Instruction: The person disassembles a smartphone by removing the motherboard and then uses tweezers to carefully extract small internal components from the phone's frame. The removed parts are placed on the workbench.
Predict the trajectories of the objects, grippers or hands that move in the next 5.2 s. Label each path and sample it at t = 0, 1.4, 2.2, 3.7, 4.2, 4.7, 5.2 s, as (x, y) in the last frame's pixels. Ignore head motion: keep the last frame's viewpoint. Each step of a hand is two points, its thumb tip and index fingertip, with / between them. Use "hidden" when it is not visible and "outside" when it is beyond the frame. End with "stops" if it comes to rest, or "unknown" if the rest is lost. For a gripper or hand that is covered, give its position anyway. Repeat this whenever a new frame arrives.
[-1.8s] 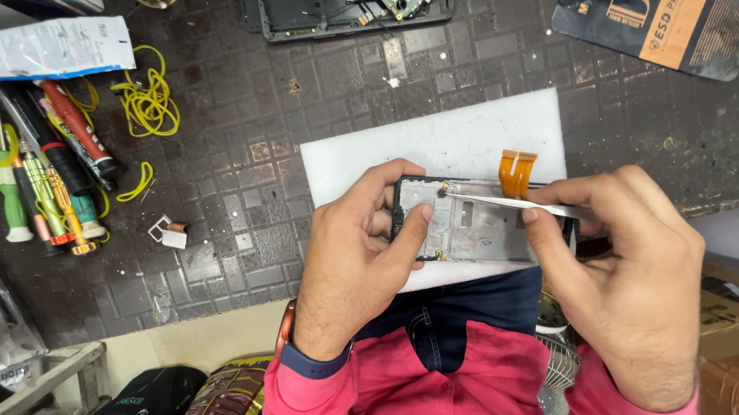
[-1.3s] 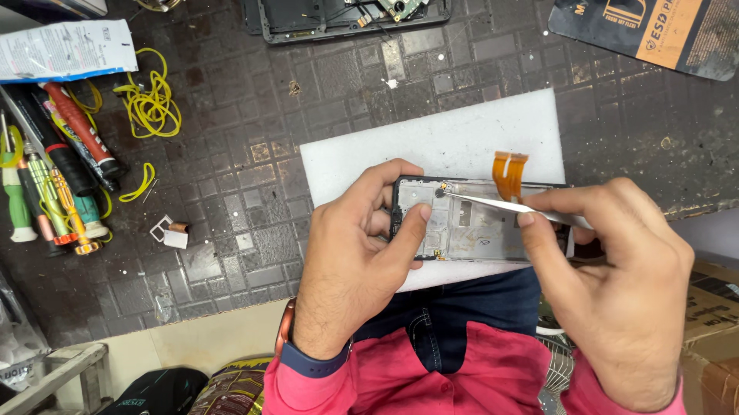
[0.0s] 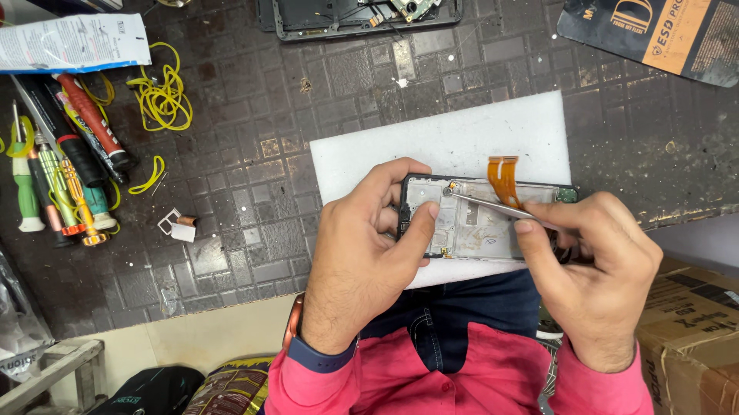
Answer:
metal tweezers: (508, 211) (497, 230) (501, 230) (511, 222) (500, 220) (497, 226) (589, 246)
right hand: (523, 218)/(537, 208) (507, 240)/(523, 230) (514, 237)/(530, 239) (517, 231)/(535, 219) (516, 228)/(529, 216) (518, 229)/(531, 225) (612, 241)/(625, 239)

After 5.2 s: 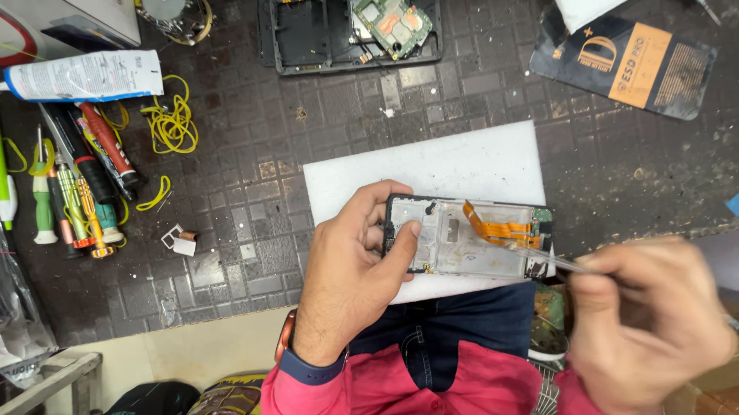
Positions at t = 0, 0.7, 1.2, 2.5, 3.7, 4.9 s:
metal tweezers: (560, 264) (493, 50) (498, 49) (505, 61) (521, 65) (535, 41)
left hand: (415, 228)/(406, 190) (416, 226)/(409, 190) (419, 224)/(411, 188) (418, 223)/(410, 188) (418, 223)/(411, 187) (411, 212)/(388, 180)
right hand: (579, 259)/(590, 257) (506, 54)/(514, 47) (503, 49)/(517, 49) (517, 68)/(517, 55) (524, 68)/(523, 68) (536, 39)/(564, 36)

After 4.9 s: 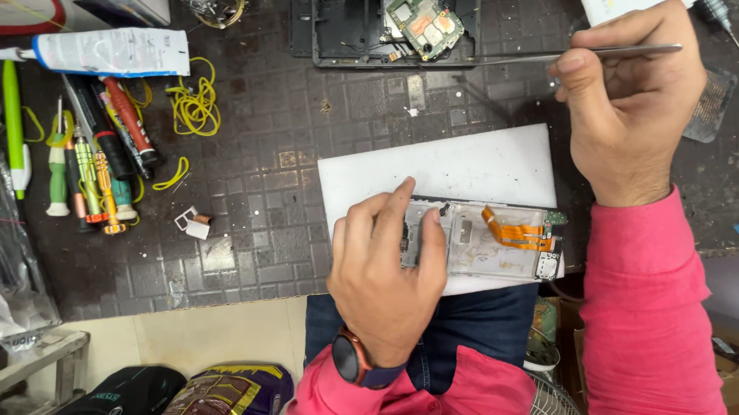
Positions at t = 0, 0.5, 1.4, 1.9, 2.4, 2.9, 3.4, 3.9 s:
phone frame with orange flex cable: (482, 240) (453, 239) (453, 239) (453, 239) (460, 247) (507, 246) (489, 238) (495, 242)
metal tweezers: (566, 55) (593, 54) (623, 48) (637, 42) (640, 44) (676, 23) (705, 134) (548, 292)
white foam pad: (441, 198) (441, 198) (441, 198) (441, 198) (424, 213) (445, 219) (429, 208) (438, 214)
left hand: (429, 215)/(408, 181) (446, 126)/(426, 64) (393, 29)/(376, 21) (398, 116)/(377, 54) (423, 282)/(399, 196) (462, 300)/(440, 205) (454, 289)/(431, 205) (457, 291)/(444, 199)
right hand: (567, 53)/(595, 52) (599, 46)/(612, 49) (644, 45)/(653, 46) (659, 40)/(664, 43) (676, 42)/(670, 44) (733, 42)/(695, 43) outside/(714, 177) (558, 299)/(573, 306)

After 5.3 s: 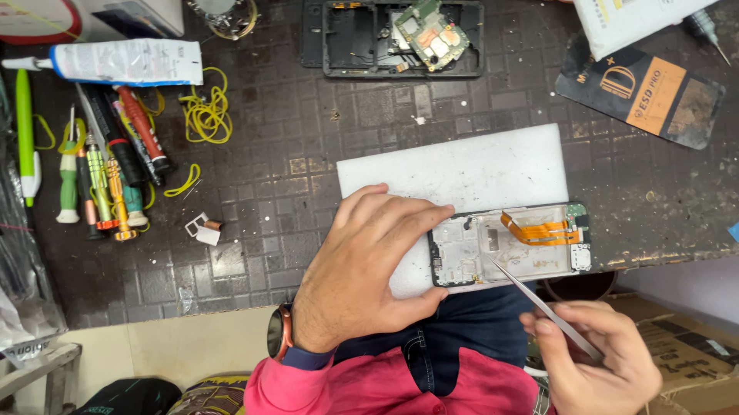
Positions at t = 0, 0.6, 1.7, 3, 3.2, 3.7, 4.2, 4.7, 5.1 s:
metal tweezers: (547, 310) (531, 322) (520, 316) (465, 315) (466, 305) (515, 316) (520, 287) stops
left hand: (440, 297)/(443, 209) (437, 292)/(442, 213) (437, 289)/(441, 220) (438, 288)/(441, 225) (442, 289)/(442, 226) (441, 291)/(440, 224) (443, 291)/(442, 224) (444, 292)/(442, 222) (440, 269)/(437, 245)
right hand: (545, 315)/(563, 308) (532, 329)/(540, 316) (520, 318)/(532, 311) (465, 337)/(478, 343) (465, 324)/(472, 330) (519, 331)/(539, 316) (535, 294)/(540, 292) (540, 297)/(543, 299) (545, 297)/(544, 297)

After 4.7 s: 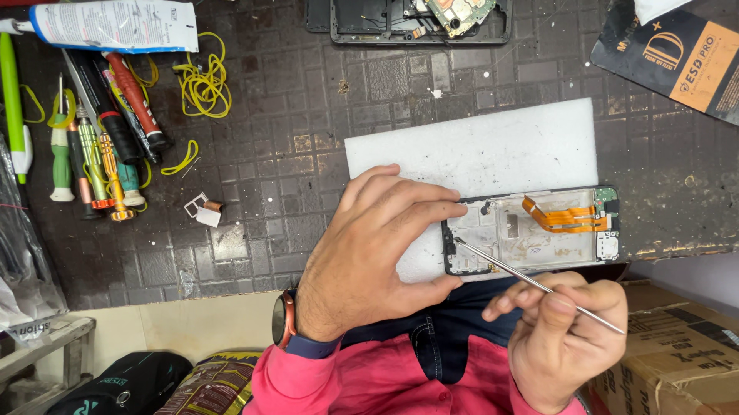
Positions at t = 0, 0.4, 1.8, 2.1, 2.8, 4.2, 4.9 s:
phone frame with orange flex cable: (530, 231) (528, 232) (528, 232) (528, 232) (532, 231) (514, 235) (393, 265)
metal tweezers: (543, 288) (539, 286) (537, 277) (544, 275) (629, 311) (607, 304) (634, 342)
left hand: (456, 284)/(457, 209) (452, 260)/(450, 234) outside (407, 36)/(400, 20) (470, 288)/(443, 198) (469, 294)/(426, 216) (373, 332)/(305, 208)
right hand: (558, 291)/(561, 293) (564, 292)/(563, 291) (565, 286)/(564, 279) (571, 284)/(569, 278) (671, 334)/(642, 325) (640, 306)/(615, 310) (665, 320)/(620, 350)

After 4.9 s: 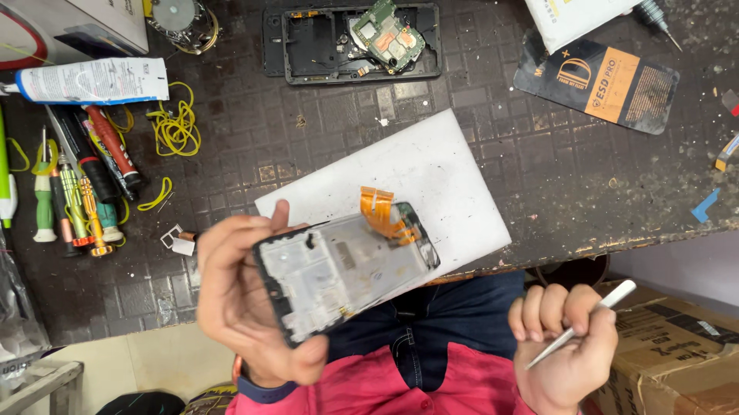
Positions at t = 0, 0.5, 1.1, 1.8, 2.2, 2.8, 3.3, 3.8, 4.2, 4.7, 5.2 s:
phone frame with orange flex cable: (344, 271) (292, 260) (415, 209) (463, 229) (435, 223) (432, 236) (431, 240) (432, 239) (429, 239) stops
metal tweezers: (581, 325) (514, 246) (563, 227) (576, 226) (566, 224) (602, 271) (557, 253) (540, 204) (511, 187) (497, 181) (494, 183)
white foam pad: (387, 207) (400, 215) (440, 183) (427, 225) (423, 218) stops
left hand: (320, 331)/(261, 226) (210, 273)/(345, 170) (475, 129)/(484, 202) (527, 187)/(493, 178) (452, 304)/(435, 187) (445, 275)/(425, 193) (441, 277)/(423, 192) (437, 276)/(419, 191) stops
right hand: (605, 302)/(571, 334) (454, 249)/(511, 262) (519, 248)/(553, 259) (536, 250)/(582, 260) (559, 250)/(563, 244) (592, 259)/(608, 274) (521, 243)/(536, 232) (495, 212)/(513, 188) (477, 202)/(493, 179) (468, 197)/(480, 176) (466, 200)/(481, 180)

